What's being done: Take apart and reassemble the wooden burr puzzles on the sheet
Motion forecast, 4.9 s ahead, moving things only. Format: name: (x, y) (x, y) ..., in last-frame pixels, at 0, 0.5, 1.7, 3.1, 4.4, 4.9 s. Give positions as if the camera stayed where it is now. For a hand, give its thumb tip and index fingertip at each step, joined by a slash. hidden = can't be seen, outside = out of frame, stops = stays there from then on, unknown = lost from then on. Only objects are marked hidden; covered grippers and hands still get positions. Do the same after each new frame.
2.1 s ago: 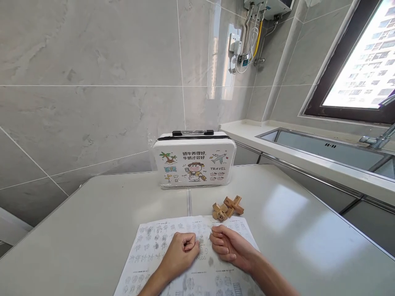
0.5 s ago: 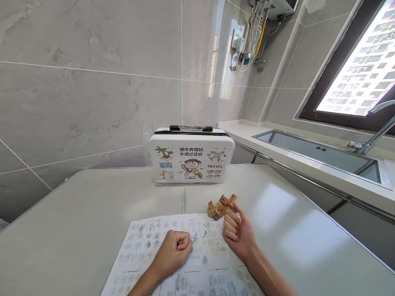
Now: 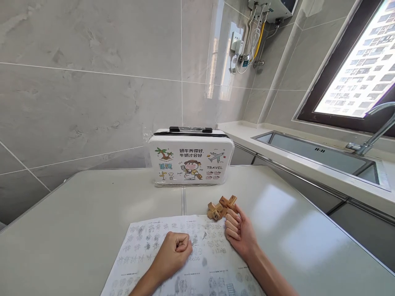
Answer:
flat slotted wooden puzzle piece: (224, 201) (226, 200) (201, 241) (195, 234) (172, 219) (164, 221)
flat C-notched wooden puzzle piece: (232, 207) (236, 205) (194, 237) (188, 239) (198, 218) (195, 226)
flat slotted wooden puzzle piece with mark: (231, 201) (233, 200) (194, 245) (197, 243) (206, 223) (204, 229)
left hand: (192, 247)/(176, 249) (193, 245)/(176, 249) (194, 265)/(202, 220) (206, 265)/(196, 217) (174, 217)/(177, 220) (163, 215)/(163, 224)
right hand: (235, 204)/(240, 223) (233, 204)/(237, 221) (198, 259)/(210, 269) (204, 228)/(211, 248) (212, 218)/(203, 228) (211, 222)/(204, 218)

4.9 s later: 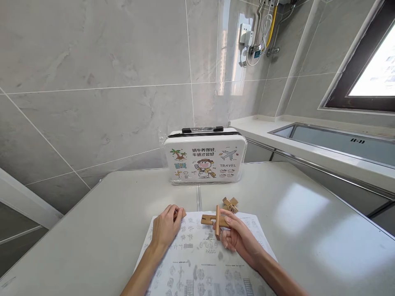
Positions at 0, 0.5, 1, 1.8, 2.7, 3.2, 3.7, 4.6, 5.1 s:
flat slotted wooden puzzle piece: (181, 214) (176, 212) (169, 219) stops
flat C-notched wooden puzzle piece: (210, 220) (207, 227) (210, 229) (210, 228) (209, 225) (208, 223) (209, 223) (210, 224) (203, 215)
flat slotted wooden puzzle piece with mark: (218, 222) (214, 229) (213, 232) (220, 234) (219, 231) (218, 228) (221, 229) (229, 226) (221, 228)
left hand: (180, 208)/(180, 217) (172, 208)/(174, 212) (205, 222)/(208, 231) (205, 223)/(205, 229) (203, 220)/(204, 227) (202, 218)/(202, 226) (201, 218)/(201, 227) (201, 219)/(201, 226) (199, 214)/(197, 222)
right hand: (225, 216)/(218, 213) (220, 225)/(213, 224) (219, 227)/(211, 222) (220, 225)/(213, 221) (220, 225)/(214, 220) (219, 223)/(213, 218) (221, 224)/(215, 222) (228, 220)/(222, 217) (220, 221)/(219, 223)

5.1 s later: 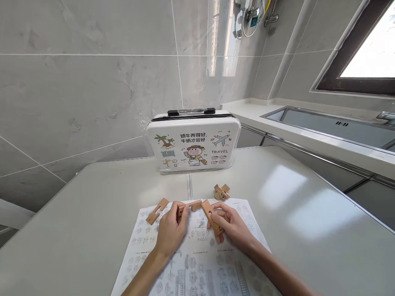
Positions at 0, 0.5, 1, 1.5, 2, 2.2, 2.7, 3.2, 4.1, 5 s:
flat C-notched wooden puzzle piece: (192, 206) (194, 210) (197, 215) (196, 219) (195, 225) (190, 224) (159, 219) (163, 216) stops
flat slotted wooden puzzle piece with mark: (212, 220) (211, 219) (211, 223) (210, 225) (202, 224) (193, 223) (181, 221) (170, 220) stops
left hand: (187, 206)/(186, 213) (191, 210)/(187, 217) (194, 214)/(190, 225) (200, 224)/(198, 216) (208, 236)/(207, 209) (197, 224)/(202, 208) (178, 218)/(190, 202) (204, 233)/(210, 208) stops
right hand: (210, 212)/(209, 213) (210, 217)/(216, 224) (212, 216)/(210, 209) (211, 218)/(208, 211) (208, 221)/(202, 209) (208, 226)/(199, 214) (208, 225)/(200, 215) (209, 226)/(201, 221) (209, 225)/(198, 221) (209, 226)/(199, 224)

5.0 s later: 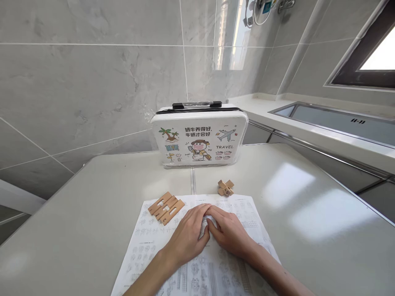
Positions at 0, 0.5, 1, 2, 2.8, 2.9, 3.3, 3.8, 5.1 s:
pale notched wooden burr block: (223, 187) (223, 187) (223, 187) (222, 187) (219, 188) (217, 189) (203, 205) (199, 213) (201, 210)
left hand: (207, 227)/(213, 206) (206, 227)/(213, 206) (206, 227)/(213, 206) (207, 227)/(213, 206) (206, 224)/(210, 205) (206, 219)/(206, 202) (203, 215)/(203, 196) (208, 229)/(208, 200) (211, 219)/(204, 200)
right hand: (211, 220)/(201, 217) (211, 220)/(201, 218) (211, 221)/(201, 219) (222, 198)/(228, 187) (223, 195)/(222, 190) (225, 193)/(222, 193) (219, 203)/(217, 214) (210, 219)/(205, 221) (210, 226)/(204, 207)

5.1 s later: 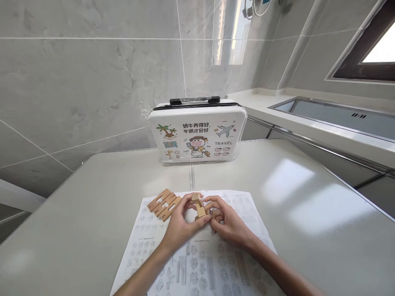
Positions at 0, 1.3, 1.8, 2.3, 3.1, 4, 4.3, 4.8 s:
pale notched wooden burr block: (199, 206) (197, 203) (202, 211) (203, 212) (189, 200) (201, 216) (202, 216) (187, 218)
pale notched wooden burr block: hidden hidden hidden hidden (203, 210) (208, 212) (208, 213) (191, 217)
pale notched wooden burr block with mark: hidden hidden (206, 204) (206, 205) (221, 214) (216, 209) (213, 213) (195, 210)
left hand: (209, 215)/(202, 197) (206, 209)/(197, 192) (212, 222)/(204, 195) (211, 228)/(204, 197) (192, 205)/(192, 189) (208, 230)/(207, 204) (209, 230)/(209, 202) (200, 219)/(205, 203)
right hand: (208, 222)/(202, 203) (218, 209)/(210, 201) (209, 211)/(203, 205) (211, 207)/(208, 214) (215, 200)/(230, 209) (211, 204)/(210, 201) (210, 206)/(208, 205) (204, 221)/(195, 208)

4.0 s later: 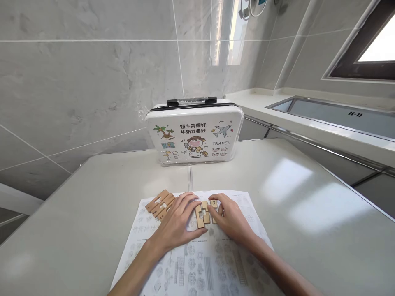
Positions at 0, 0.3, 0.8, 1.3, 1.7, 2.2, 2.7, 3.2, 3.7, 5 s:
pale notched wooden burr block: (199, 216) (199, 216) (185, 219) (177, 212) (170, 207) stops
pale notched wooden burr block: (206, 212) (206, 213) (189, 218) (181, 211) (176, 208) stops
pale notched wooden burr block with mark: (214, 210) (211, 213) (192, 210) (185, 206) (182, 211) stops
left hand: (206, 230)/(205, 204) (207, 231)/(206, 202) (198, 220)/(203, 204) (186, 209)/(193, 198) (135, 179)/(137, 179) (145, 181)/(145, 182) stops
right hand: (209, 205)/(208, 202) (208, 207)/(206, 206) (202, 221)/(193, 209) (211, 209)/(204, 204) (212, 209)/(205, 211) (211, 210)/(205, 212) (210, 210)/(204, 213) (209, 211)/(204, 214) stops

